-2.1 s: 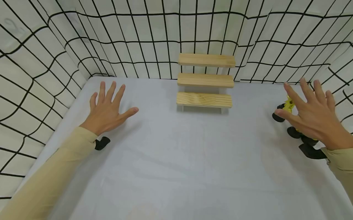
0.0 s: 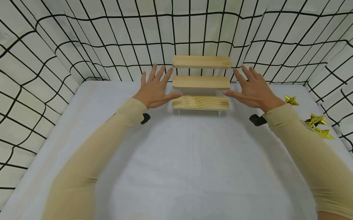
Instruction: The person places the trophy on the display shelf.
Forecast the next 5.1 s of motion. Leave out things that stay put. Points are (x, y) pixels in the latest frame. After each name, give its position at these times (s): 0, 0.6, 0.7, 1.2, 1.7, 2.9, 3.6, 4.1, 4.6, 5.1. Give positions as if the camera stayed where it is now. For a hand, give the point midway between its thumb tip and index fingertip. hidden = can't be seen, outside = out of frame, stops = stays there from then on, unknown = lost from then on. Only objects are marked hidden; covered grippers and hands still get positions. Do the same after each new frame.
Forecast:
three-tier wooden display shelf: (201, 82) (201, 82) (201, 82) (201, 83) (201, 84) (199, 98) (199, 105) stops
left hand: (170, 80) (176, 82) (177, 83) (177, 87) (176, 87) (173, 100) (171, 108) stops
right hand: (222, 80) (214, 83) (213, 84) (210, 87) (211, 90) (210, 102) (211, 110) (226, 101) (281, 86) (322, 94)

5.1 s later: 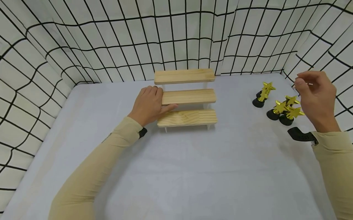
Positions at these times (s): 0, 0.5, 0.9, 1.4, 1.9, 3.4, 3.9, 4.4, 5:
gold star trophy with black base: (291, 116) (291, 116) (291, 116) (291, 116) (290, 115) (290, 114) (294, 111) (300, 108) (302, 102)
right hand: (288, 77) (300, 91) (297, 101) (285, 109) (281, 113) (279, 114) (284, 112) (290, 109) (292, 100)

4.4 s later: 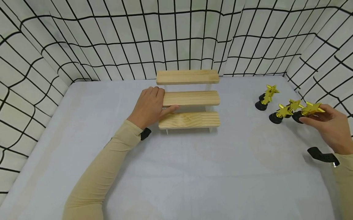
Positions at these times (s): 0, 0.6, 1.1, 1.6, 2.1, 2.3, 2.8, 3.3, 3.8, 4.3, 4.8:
gold star trophy with black base: (306, 112) (308, 106) (297, 100) (276, 99) (255, 98) (247, 98) (227, 101) (217, 104) (206, 109) (195, 113) (185, 116)
right hand: (294, 113) (297, 104) (286, 100) (266, 101) (246, 101) (238, 101) (219, 104) (210, 107) (198, 111) (187, 115) (177, 118)

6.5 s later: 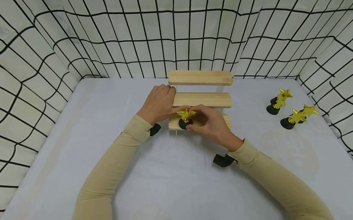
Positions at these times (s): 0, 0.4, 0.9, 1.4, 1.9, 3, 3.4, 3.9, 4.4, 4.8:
right hand: (181, 119) (180, 120) (179, 118) (190, 118) (212, 112) (271, 91) (288, 91) (298, 101) (294, 110) (290, 114)

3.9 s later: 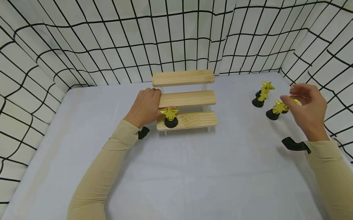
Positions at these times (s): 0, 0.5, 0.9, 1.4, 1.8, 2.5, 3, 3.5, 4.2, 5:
gold star trophy with black base: (276, 111) (276, 111) (276, 111) (276, 111) (275, 111) (275, 111) (275, 110) (274, 109) (261, 105) (250, 104)
right hand: (278, 93) (275, 102) (273, 106) (269, 109) (267, 110) (266, 110) (267, 110) (266, 109) (254, 106) (244, 106)

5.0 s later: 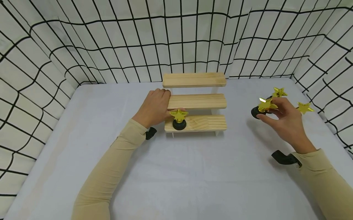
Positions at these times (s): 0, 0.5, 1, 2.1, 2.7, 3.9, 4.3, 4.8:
gold star trophy with black base: (263, 109) (254, 110) (246, 112) (221, 118) (213, 119) stops
right hand: (255, 111) (247, 111) (240, 113) (215, 119) (209, 119) (221, 116) (244, 107) (269, 98)

